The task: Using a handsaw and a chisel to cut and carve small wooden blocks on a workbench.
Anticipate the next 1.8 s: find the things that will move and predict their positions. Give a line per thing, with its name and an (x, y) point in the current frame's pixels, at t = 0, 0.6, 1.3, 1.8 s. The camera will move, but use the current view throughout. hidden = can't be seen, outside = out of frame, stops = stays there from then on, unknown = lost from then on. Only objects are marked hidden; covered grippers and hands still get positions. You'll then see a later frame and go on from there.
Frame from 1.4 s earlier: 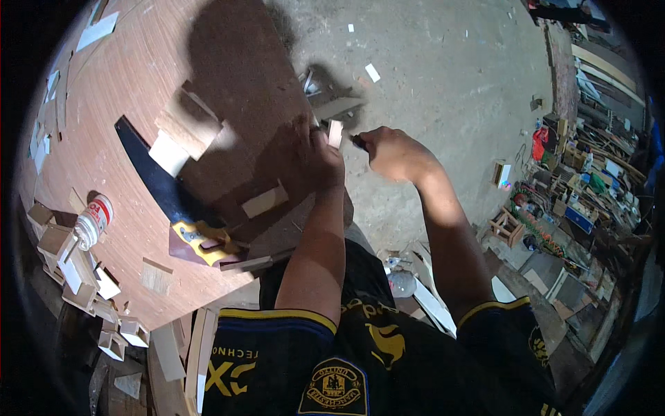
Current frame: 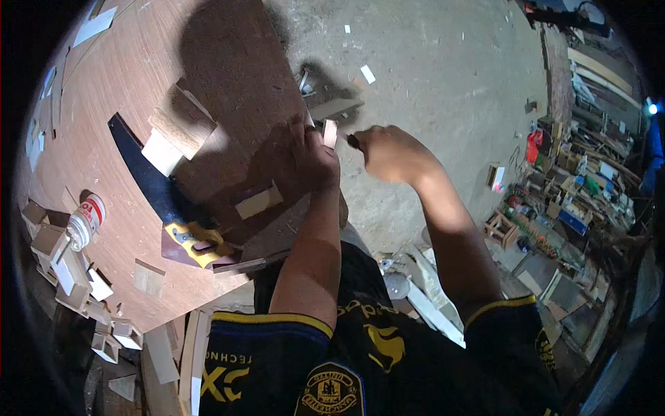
small pale wooden block: (329, 133) (328, 133) (342, 127) (330, 130)

